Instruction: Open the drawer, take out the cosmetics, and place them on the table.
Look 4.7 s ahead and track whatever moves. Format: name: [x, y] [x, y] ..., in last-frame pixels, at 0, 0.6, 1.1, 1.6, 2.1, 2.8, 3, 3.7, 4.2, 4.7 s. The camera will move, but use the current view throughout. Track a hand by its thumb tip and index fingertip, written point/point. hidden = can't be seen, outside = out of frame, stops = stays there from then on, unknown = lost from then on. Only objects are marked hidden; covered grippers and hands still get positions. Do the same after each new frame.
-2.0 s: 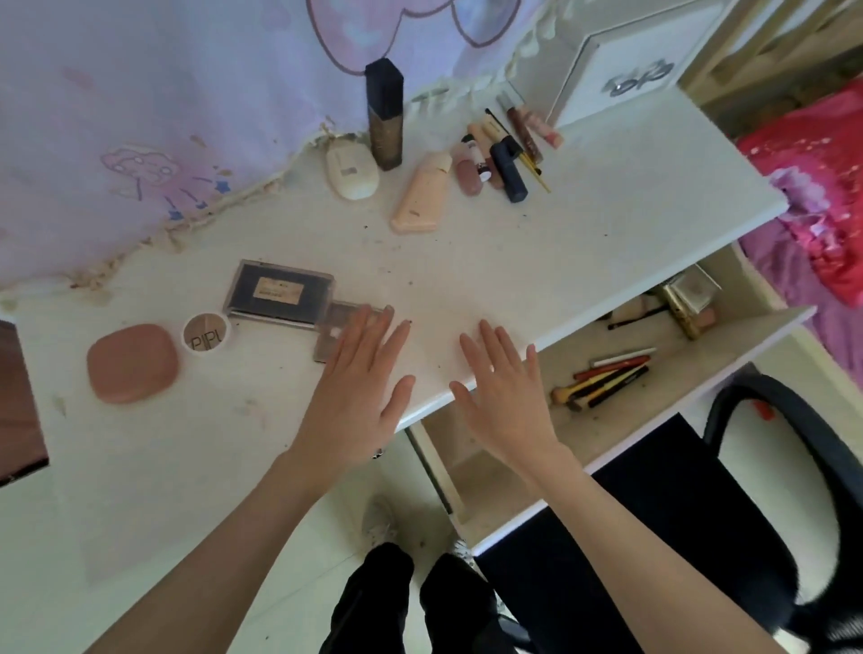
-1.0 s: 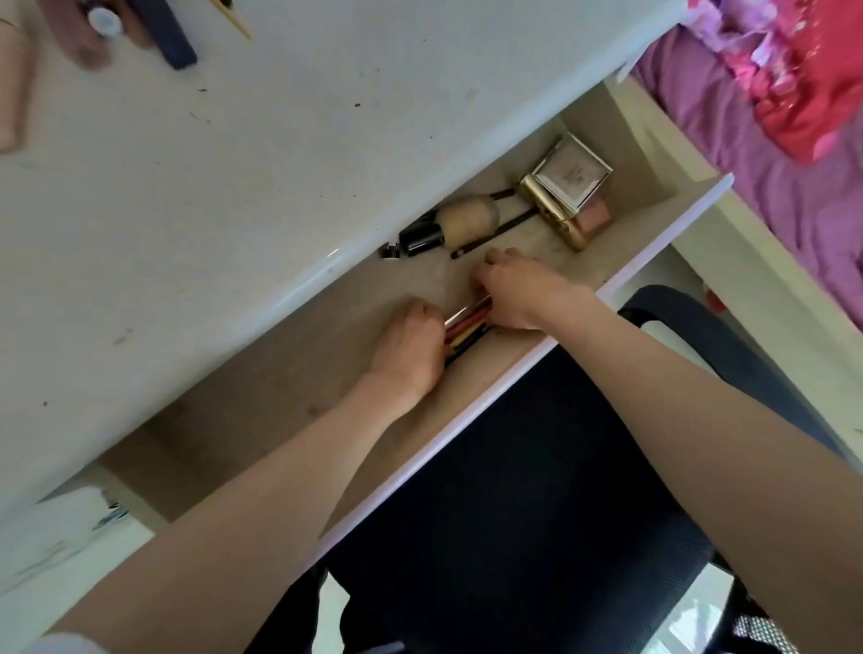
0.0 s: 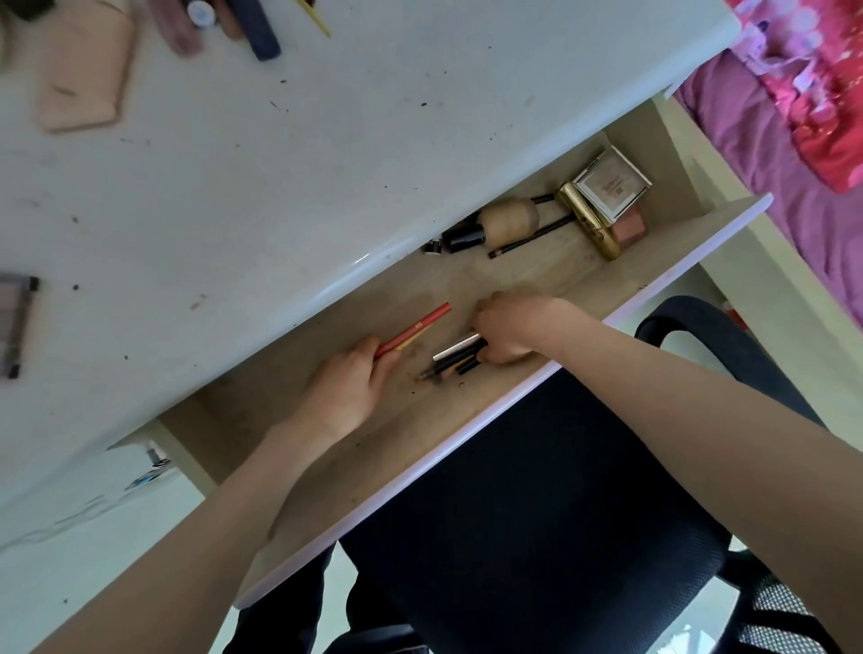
red makeup pencil: [411, 332] [398, 357] [375, 347] [222, 158] [227, 50] outside outside stops
bunch of makeup brushes and pencils: [461, 355] [438, 375] [447, 377] [483, 375] [390, 113] outside outside outside stops
beige foundation bottle with black cap: [495, 227] [495, 227] [495, 227] [495, 227] [495, 227] [495, 227] [495, 227] [495, 227] [516, 227] [514, 251]
square silver powder compact: [611, 183] [611, 183] [611, 183] [611, 183] [611, 183] [611, 183] [611, 183] [611, 183] [603, 177] [589, 192]
left hand: [397, 348]/[384, 362] [368, 380]/[373, 381] [340, 393]/[348, 399] [185, 223]/[218, 199] [163, 77]/[207, 86] outside outside [508, 295]/[545, 243] [479, 267]/[515, 219] [518, 269]/[521, 220]
right hand: [476, 353]/[484, 341] [449, 381]/[457, 358] [474, 380]/[477, 391] [446, 387]/[462, 410] [347, 96]/[333, 116] outside outside [610, 233]/[604, 203] [598, 193]/[623, 172] [571, 212]/[610, 180]

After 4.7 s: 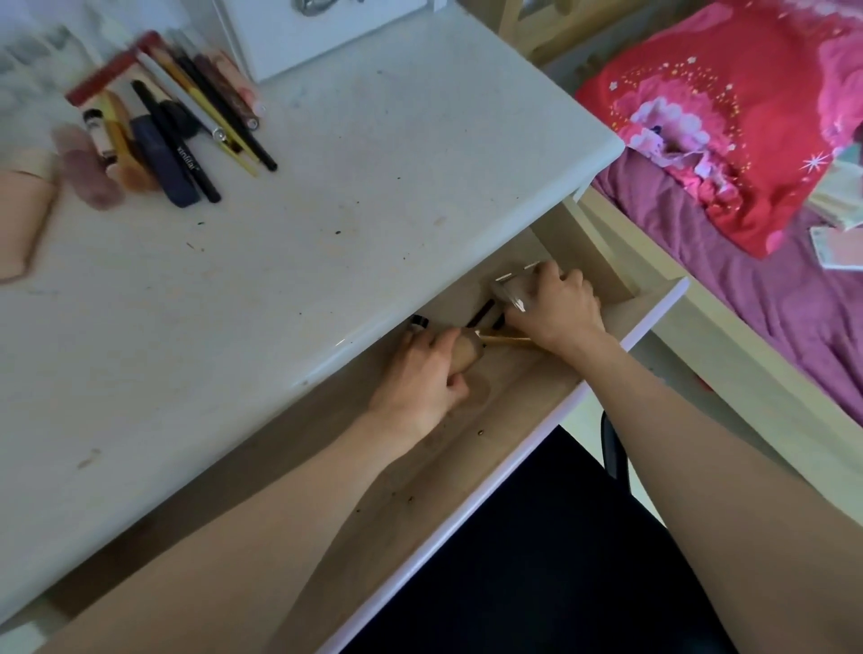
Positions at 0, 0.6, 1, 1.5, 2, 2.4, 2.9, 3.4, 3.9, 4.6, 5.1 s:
beige foundation bottle with black cap: [453, 351] [249, 382] outside outside outside outside stops
square silver powder compact: [520, 286] [407, 302] [50, 338] [50, 344] [35, 347] outside outside outside stops
bunch of gold mascara tube, small bottle and black pencil: [503, 338] [503, 338] [503, 338] [503, 338] [503, 338] [503, 338] [503, 338] [503, 338] [503, 338] [524, 361] [526, 364]
small pink blush compact: [565, 308] [565, 308] [565, 308] [565, 308] [565, 308] [565, 308] [565, 308] [565, 308] [565, 308] [547, 302] [536, 317]
left hand: [459, 368]/[458, 319] [240, 417]/[232, 339] outside outside outside outside outside outside [212, 564]/[266, 487] [498, 374]/[492, 339] [504, 381]/[492, 376]
right hand: [506, 306]/[540, 272] [364, 330]/[402, 241] [10, 372]/[40, 273] [25, 395]/[58, 306] [25, 391]/[38, 295] outside outside outside [332, 509]/[352, 442] [552, 312]/[561, 290] [530, 315]/[549, 304]

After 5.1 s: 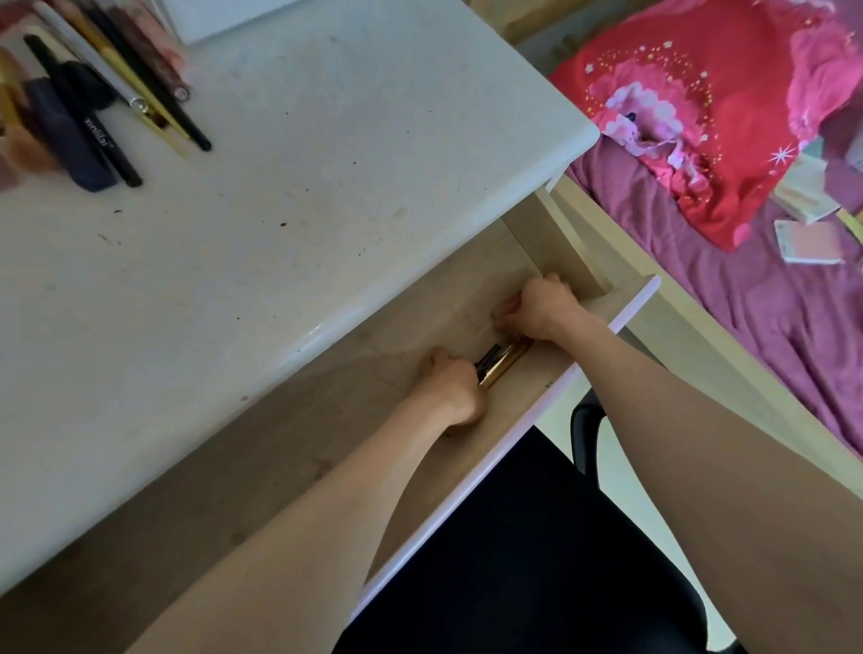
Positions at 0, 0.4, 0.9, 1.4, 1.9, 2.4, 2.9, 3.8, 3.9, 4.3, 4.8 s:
bunch of gold mascara tube, small bottle and black pencil: [495, 364] [465, 382] [389, 439] [322, 489] [224, 524] outside outside outside outside [5, 227] [5, 227]
thin black makeup brush: hidden [479, 387] [420, 446] [415, 474] [361, 502] [83, 443] [65, 325] [113, 224] stops
small pink blush compact: [507, 312] [498, 314] [459, 370] [413, 434] [348, 468] [121, 403] [86, 281] [83, 162] [97, 168] [70, 313] outside
left hand: [473, 381]/[461, 375] [451, 398]/[442, 406] [379, 464]/[374, 451] [311, 527]/[316, 507] [214, 582]/[222, 545] outside outside outside outside outside outside
right hand: [500, 311]/[520, 299] [493, 324]/[497, 323] [436, 421]/[435, 407] [437, 444]/[438, 437] [352, 504]/[358, 509] [44, 457]/[40, 433] [32, 337]/[56, 312] [77, 186]/[74, 217] [76, 187]/[87, 222] [30, 319]/[56, 297] outside

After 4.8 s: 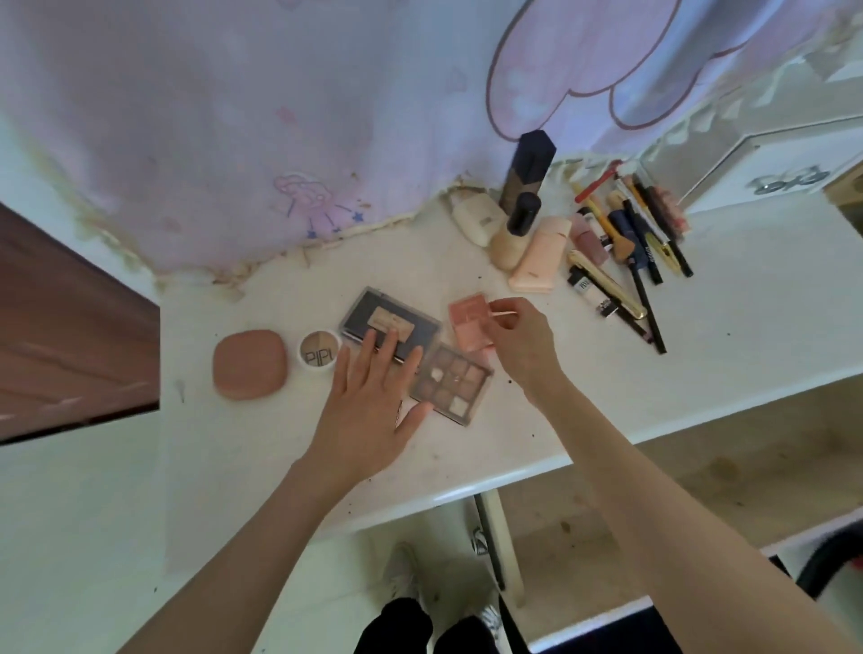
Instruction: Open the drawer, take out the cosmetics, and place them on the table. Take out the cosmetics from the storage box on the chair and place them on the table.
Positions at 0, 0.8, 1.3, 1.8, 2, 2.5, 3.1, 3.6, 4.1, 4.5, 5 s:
wooden drawer with lilac front: [701, 499] [701, 499] [716, 493] [722, 510] [732, 514] [732, 474] [730, 437] [733, 461] [733, 461] hidden hidden
left hand: [428, 399]/[411, 349] [527, 466]/[516, 423] [653, 598]/[655, 562] [664, 637]/[663, 601] [672, 627]/[672, 594] [631, 527]/[637, 442] [588, 461]/[588, 405] [651, 490]/[624, 393] outside unknown
right hand: [483, 317]/[485, 306] [615, 453]/[603, 431] [711, 534]/[700, 536] [716, 577]/[721, 564] [733, 562]/[731, 552] [742, 493]/[707, 475] [711, 437]/[678, 425] [747, 480]/[760, 434] outside/[375, 525] unknown

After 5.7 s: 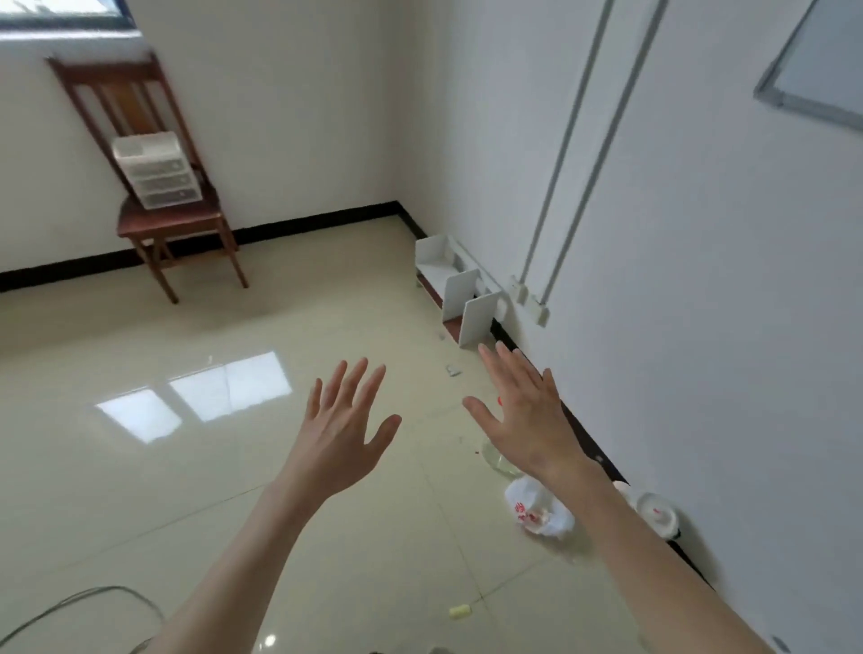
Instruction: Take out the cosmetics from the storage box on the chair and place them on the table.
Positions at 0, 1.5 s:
left hand: [392, 415]/[376, 359] [101, 159]/[92, 156]
right hand: [462, 391]/[476, 337] [144, 150]/[145, 131]

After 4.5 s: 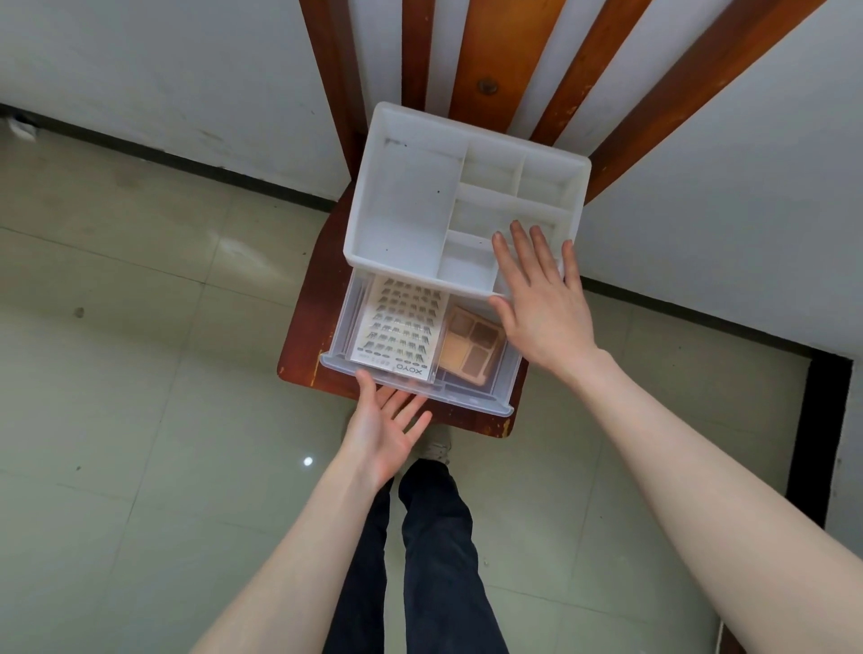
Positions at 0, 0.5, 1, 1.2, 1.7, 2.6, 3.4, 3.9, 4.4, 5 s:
clear case of false eyelashes: [399, 326] [399, 326] [415, 332] [418, 334] [415, 336] [343, 359] [375, 285] outside hidden hidden
peach contour palette: [471, 345] [471, 345] [468, 337] [473, 338] [487, 364] [542, 435] [594, 452] hidden hidden hidden
left hand: [367, 369]/[405, 379] [386, 339]/[372, 305] [402, 346]/[370, 306] [401, 342]/[368, 306] [393, 334]/[392, 341] [353, 383]/[358, 360] [377, 316]/[382, 297] outside unknown
right hand: [492, 291]/[499, 230] [462, 350]/[465, 316] [468, 357]/[475, 326] [473, 350]/[477, 321] [472, 353]/[471, 344] [545, 305]/[542, 280] [559, 307]/[548, 309] [55, 453]/[72, 440] unknown

